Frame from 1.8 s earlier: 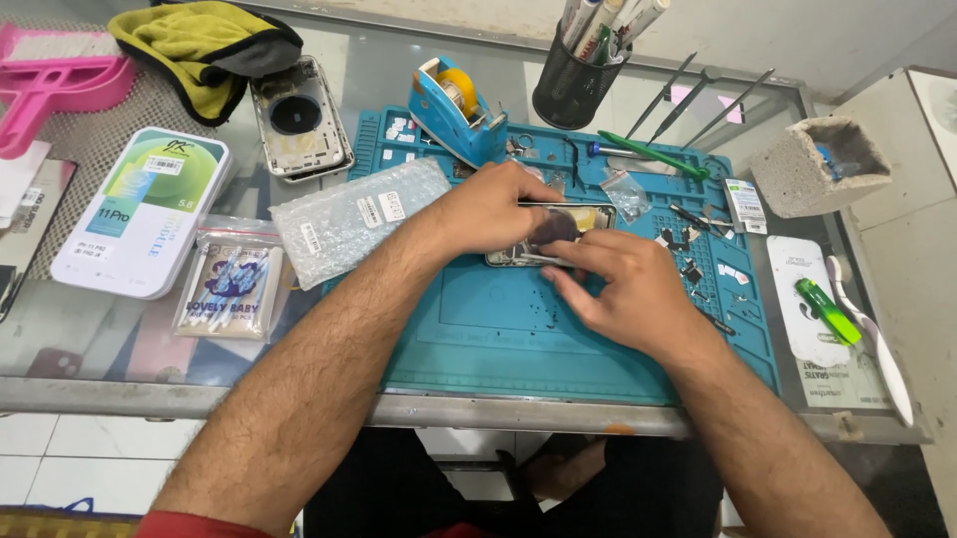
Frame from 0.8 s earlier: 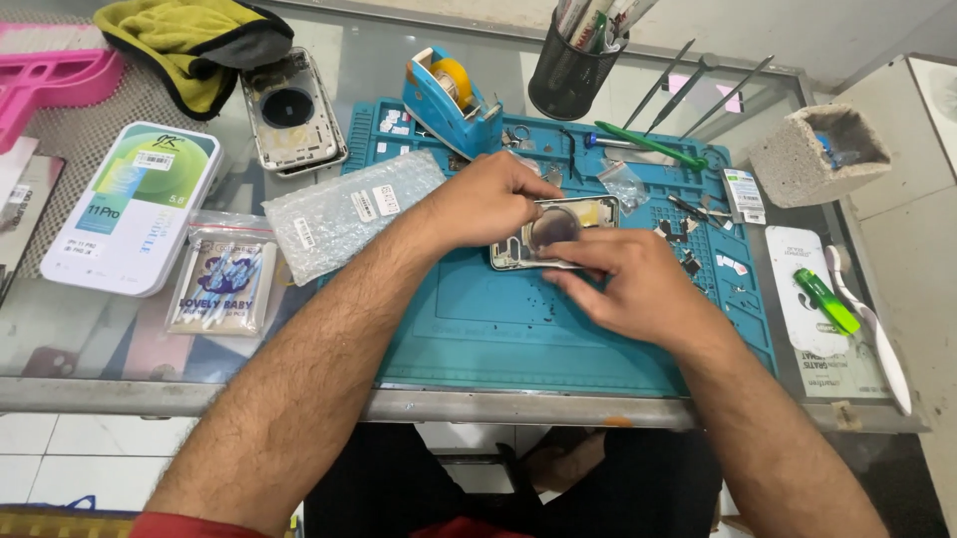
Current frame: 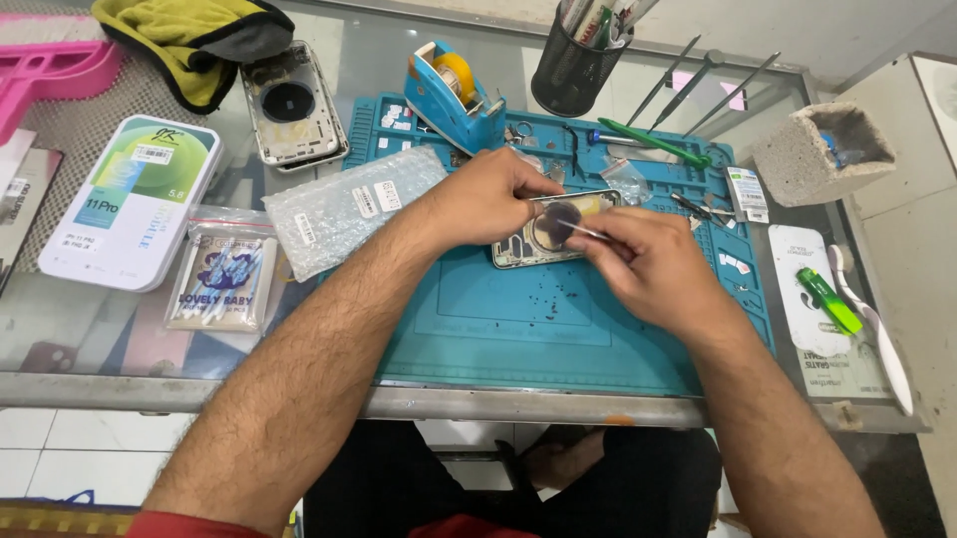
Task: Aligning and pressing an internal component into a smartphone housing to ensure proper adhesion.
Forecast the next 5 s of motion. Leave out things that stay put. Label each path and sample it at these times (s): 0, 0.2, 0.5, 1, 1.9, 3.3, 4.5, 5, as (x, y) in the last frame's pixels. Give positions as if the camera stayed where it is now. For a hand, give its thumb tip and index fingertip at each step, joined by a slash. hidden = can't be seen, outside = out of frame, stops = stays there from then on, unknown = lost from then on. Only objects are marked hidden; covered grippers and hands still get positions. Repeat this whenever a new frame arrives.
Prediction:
open smartphone housing with charging coil: (556, 227) (558, 230) (563, 233) (558, 207) (556, 231) stops
thin metal pry tool: (585, 230) (552, 264) (549, 257) (626, 222) (571, 243) (540, 267) (554, 239) (540, 263)
left hand: (544, 205)/(573, 189) (542, 205)/(572, 190) (551, 208)/(581, 195) (533, 196)/(558, 178) (485, 252)/(528, 177) (493, 269)/(515, 194) (494, 267)/(523, 192) (494, 267)/(523, 188)
right hand: (571, 242)/(568, 239) (548, 269)/(538, 252) (555, 264)/(539, 251) (596, 239)/(609, 229) (577, 251)/(566, 238) (565, 276)/(547, 270) (575, 250)/(556, 233) (556, 269)/(545, 259)

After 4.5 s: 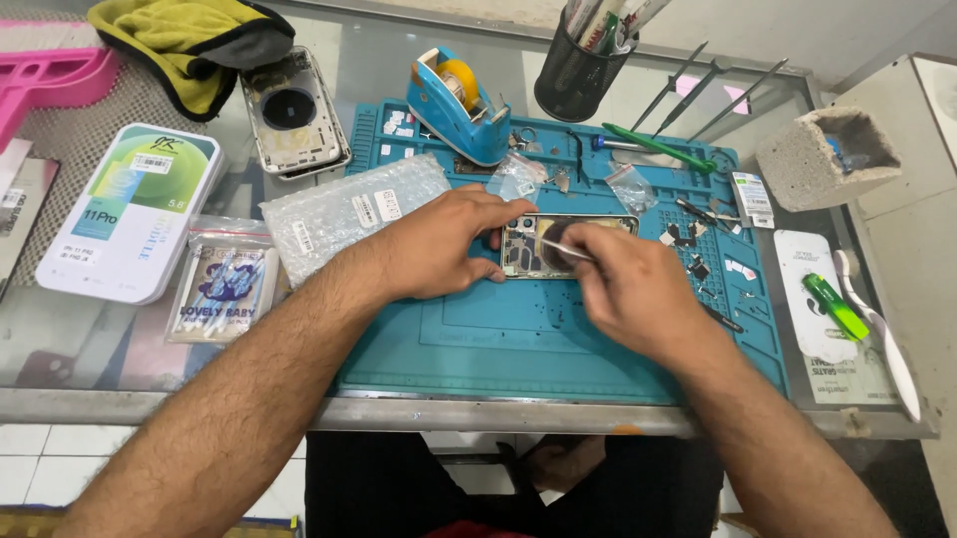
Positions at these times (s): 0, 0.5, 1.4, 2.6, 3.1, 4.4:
thin metal pry tool: (564, 248) (549, 273) (542, 276) stops
right hand: (584, 259)/(565, 242) (566, 280)/(555, 269) (567, 279)/(554, 276) (561, 283)/(547, 278) (555, 284)/(541, 279) (549, 281)/(534, 274)

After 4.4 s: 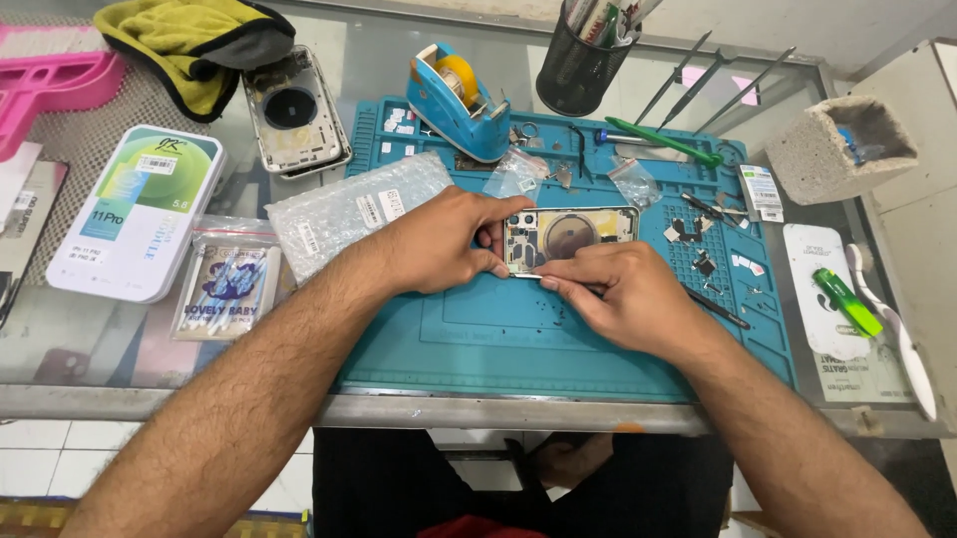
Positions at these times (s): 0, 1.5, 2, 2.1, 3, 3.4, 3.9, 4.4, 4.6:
open smartphone housing with charging coil: (570, 241) (571, 240) (572, 240) (573, 241) (530, 238) (534, 215) (566, 207) stops
thin metal pry tool: (537, 278) (561, 276) (558, 261) (561, 255) (589, 188) (607, 145) (593, 244) (569, 261) (569, 262)
left hand: (505, 273)/(527, 199) (507, 274)/(535, 195) (502, 271)/(530, 195) (502, 269)/(533, 191) (555, 246)/(582, 235) (516, 141)/(587, 203) (577, 127)/(617, 203) (583, 132)/(613, 212) (593, 135)/(610, 225)
right hand: (548, 277)/(533, 271) (562, 288)/(551, 286) (575, 274)/(557, 263) (617, 232)/(612, 203) (565, 199)/(549, 193) (642, 182)/(613, 153) (621, 255)/(600, 246) (601, 253)/(571, 256) (595, 251)/(574, 255)

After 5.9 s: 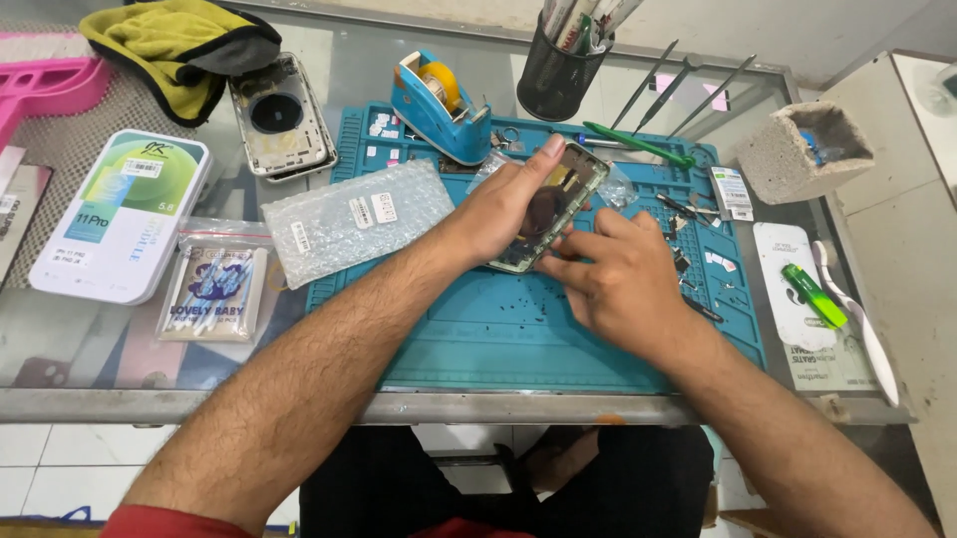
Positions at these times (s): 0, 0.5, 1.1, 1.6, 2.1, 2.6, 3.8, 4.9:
open smartphone housing with charging coil: (549, 206) (547, 206) (551, 206) (529, 203) (523, 204) stops
left hand: (569, 135)/(561, 243) (569, 135)/(589, 231) (572, 130)/(566, 251) (540, 124)/(579, 210) (528, 139)/(532, 129) (510, 139)/(521, 131) (488, 119)/(562, 184) (509, 130)/(530, 130)

